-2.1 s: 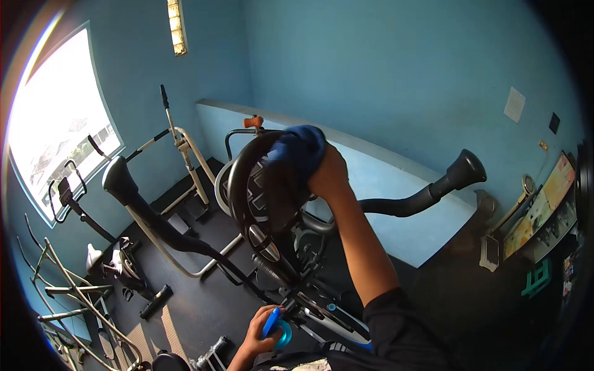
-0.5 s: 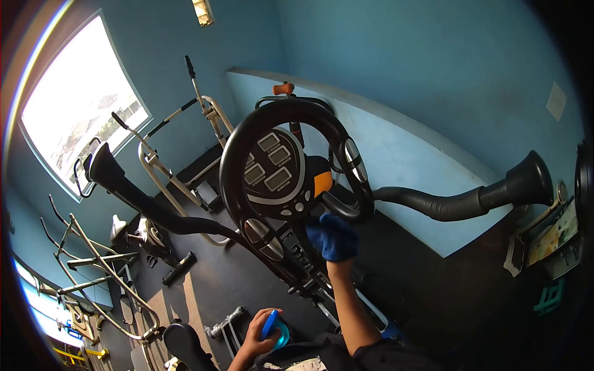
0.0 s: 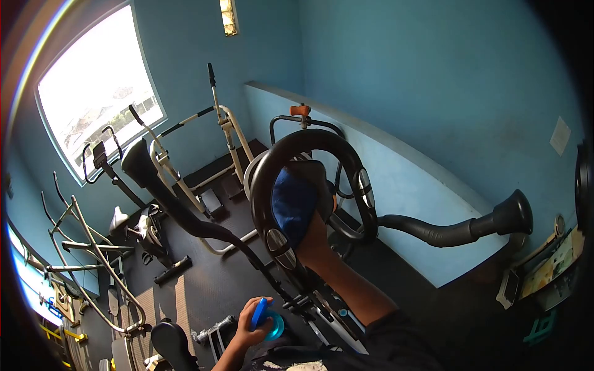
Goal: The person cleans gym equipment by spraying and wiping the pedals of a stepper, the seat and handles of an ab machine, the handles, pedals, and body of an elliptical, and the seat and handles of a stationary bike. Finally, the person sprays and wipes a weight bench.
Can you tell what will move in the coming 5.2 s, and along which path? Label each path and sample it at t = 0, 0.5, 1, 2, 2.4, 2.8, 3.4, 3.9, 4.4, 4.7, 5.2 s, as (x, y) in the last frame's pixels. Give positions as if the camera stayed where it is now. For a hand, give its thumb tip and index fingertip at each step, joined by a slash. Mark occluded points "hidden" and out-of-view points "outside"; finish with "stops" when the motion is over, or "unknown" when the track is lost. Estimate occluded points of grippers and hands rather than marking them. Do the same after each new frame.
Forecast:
blue and gray cleaning cloth: (297, 199) (312, 212) (276, 179) (262, 175) (305, 213) (320, 260) (313, 264) (427, 292) (492, 238) (492, 236) (460, 223)
blue spray bottle: (267, 321) (263, 307) (257, 292) (266, 293) (268, 307) (278, 331) (279, 341) (314, 327) (334, 332) (320, 335) (314, 340)
left hand: (269, 321)/(269, 302) (265, 307)/(268, 290) (259, 295)/(263, 277) (267, 297)/(277, 281) (269, 311)/(277, 292) (280, 331)/(287, 316) (279, 342)/(284, 326) (314, 329)/(324, 312) (335, 335)/(348, 318) (322, 337)/(334, 321) (316, 342)/(328, 327)
right hand: (280, 226)/(290, 203) (295, 227)/(302, 201) (251, 200)/(251, 175) (255, 209)/(257, 160) (293, 242)/(316, 221) (302, 270)/(305, 262) (301, 274)/(304, 263) (412, 275)/(444, 260) (494, 217)/(525, 211) (516, 199)/(516, 178) (456, 230)/(461, 213)

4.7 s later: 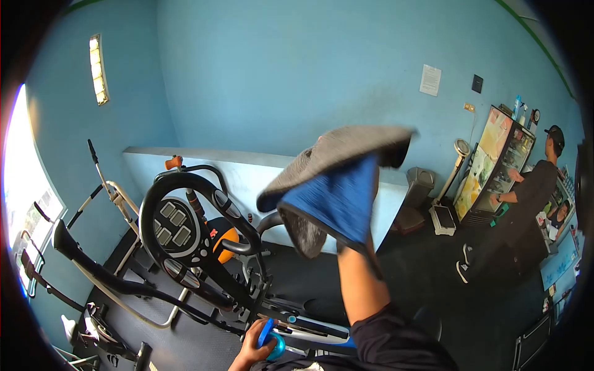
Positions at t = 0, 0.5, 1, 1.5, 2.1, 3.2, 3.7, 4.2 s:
blue and gray cleaning cloth: (329, 185) (304, 192) (297, 214) (267, 223) (263, 234) (282, 230) (308, 310) (81, 238)
blue spray bottle: (272, 340) (271, 348) (265, 347) (234, 343) (240, 347) (235, 367) outside outside
left hand: (275, 341)/(275, 324) (275, 348)/(274, 331) (266, 346)/(270, 330) (235, 343)/(240, 329) (241, 349)/(239, 335) (238, 367)/(228, 349) (222, 370)/(215, 353) outside/(161, 369)
right hand: (336, 149)/(328, 134) (304, 199)/(301, 184) (285, 207)/(297, 198) (250, 219)/(249, 217) (245, 241)/(248, 232) (266, 226)/(266, 216) (288, 348)/(286, 330) (85, 258)/(78, 235)

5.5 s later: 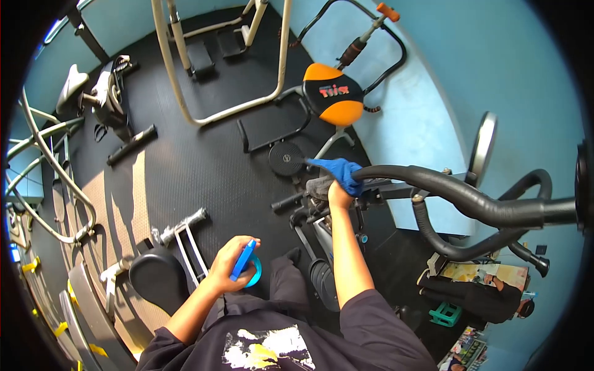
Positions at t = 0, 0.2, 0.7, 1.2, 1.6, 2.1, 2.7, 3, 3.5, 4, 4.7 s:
blue and gray cleaning cloth: (334, 176) (314, 202) (315, 200) (341, 228) (384, 313) (422, 334) (420, 363) (409, 367) (415, 324) (413, 333) (405, 311)
blue spray bottle: (248, 266) (243, 265) (236, 264) (259, 270) (305, 287) (354, 305) (392, 328) (389, 326) (402, 317) (396, 319) (391, 317)
left hand: (249, 266)/(255, 245) (244, 264)/(249, 244) (237, 265)/(240, 246) (258, 267)/(267, 249) (312, 280)/(329, 264) (355, 308)/(365, 294) (393, 330)/(398, 326) (390, 329)/(395, 326) (400, 318)/(409, 313) (398, 319)/(408, 307) (392, 317)/(401, 306)
right hand: (340, 168)/(343, 168) (319, 196)/(322, 194) (321, 193)/(326, 191) (341, 232)/(348, 223) (374, 313)/(395, 300) (423, 332)/(428, 322) (419, 370)/(419, 366) (411, 366)/(411, 370) (414, 311)/(420, 314) (401, 335)/(415, 334) (406, 305)/(403, 304)

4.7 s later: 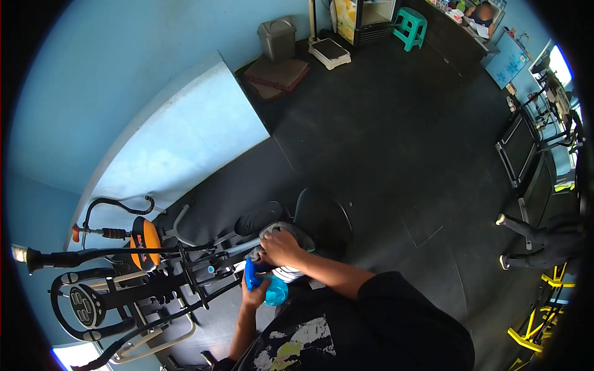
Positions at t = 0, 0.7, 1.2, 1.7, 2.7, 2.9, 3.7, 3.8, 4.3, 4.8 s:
blue and gray cleaning cloth: (286, 237) (327, 224) (284, 240) (244, 291) (225, 256) (230, 261) (213, 267) (206, 273) (210, 272) (230, 258)
blue spray bottle: (267, 286) (248, 296) (228, 307) (228, 312) (237, 307) (236, 304) (245, 306) (239, 307) (235, 313) (230, 295)
left hand: (270, 282)/(259, 263) (251, 292)/(245, 274) (232, 307)/(228, 289) (231, 311)/(224, 293) (238, 304)/(229, 295) (237, 301)/(231, 292) (245, 305)/(242, 297) (240, 302)/(234, 296) (235, 309)/(230, 303) (233, 295)/(228, 285)
right hand: (258, 255)/(269, 246) (326, 225)/(354, 219) (256, 260)/(259, 249) (255, 294)/(249, 281) (225, 271)/(223, 267) (230, 269)/(229, 263) (211, 279)/(208, 260) (207, 292)/(206, 281) (208, 292)/(197, 283) (237, 261)/(233, 256)

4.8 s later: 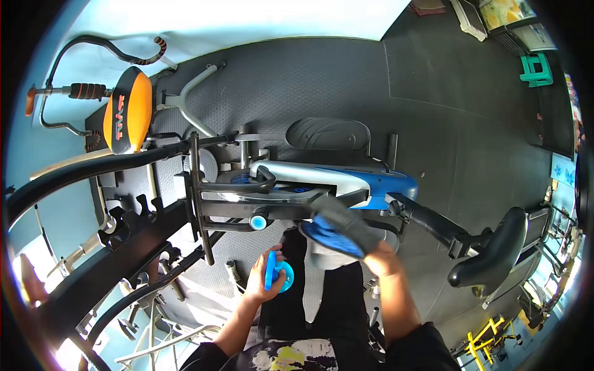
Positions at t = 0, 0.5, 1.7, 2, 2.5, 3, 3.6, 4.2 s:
blue and gray cleaning cloth: (336, 234) (318, 167) (338, 149) (342, 133) (331, 163) (312, 165) (260, 165) (247, 165)
blue spray bottle: (278, 274) (292, 256) (315, 223) (317, 236) (314, 238) (295, 241) (304, 241) (302, 242)
left hand: (282, 273)/(277, 254) (298, 255)/(292, 237) (321, 225)/(325, 197) (323, 242)/(327, 212) (320, 244)/(322, 213) (300, 248)/(305, 222) (308, 248)/(311, 223) (307, 248)/(312, 222)
right hand: (356, 251)/(344, 231) (301, 184)/(309, 172) (348, 155)/(342, 143) (358, 152)/(352, 122) (329, 178)/(331, 174) (317, 168)/(314, 167) (258, 166)/(259, 160) (252, 170)/(252, 169)

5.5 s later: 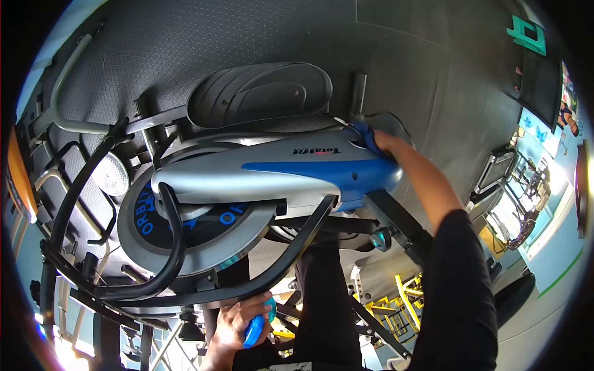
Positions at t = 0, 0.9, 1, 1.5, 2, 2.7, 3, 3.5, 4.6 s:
blue and gray cleaning cloth: (373, 134) (323, 187) (336, 205) (288, 210) (252, 213) (246, 275) (342, 325) (330, 312) (294, 232)
blue spray bottle: (259, 325) (242, 332) (238, 334) (250, 334) (223, 332) (237, 337) (282, 286) (278, 281) (244, 250)
left hand: (266, 315)/(265, 308) (246, 326)/(242, 317) (241, 328)/(235, 318) (253, 329)/(249, 321) (226, 328)/(218, 321) (241, 335)/(242, 317) (291, 282)/(299, 266) (286, 276)/(287, 266) (250, 250)/(248, 227)
right hand: (353, 139)/(358, 138) (320, 207)/(339, 191) (324, 215)/(342, 198) (398, 190)/(396, 171) (262, 201)/(254, 187) (266, 274)/(257, 275) (351, 318)/(348, 307) (337, 314)/(339, 306) (276, 240)/(283, 227)

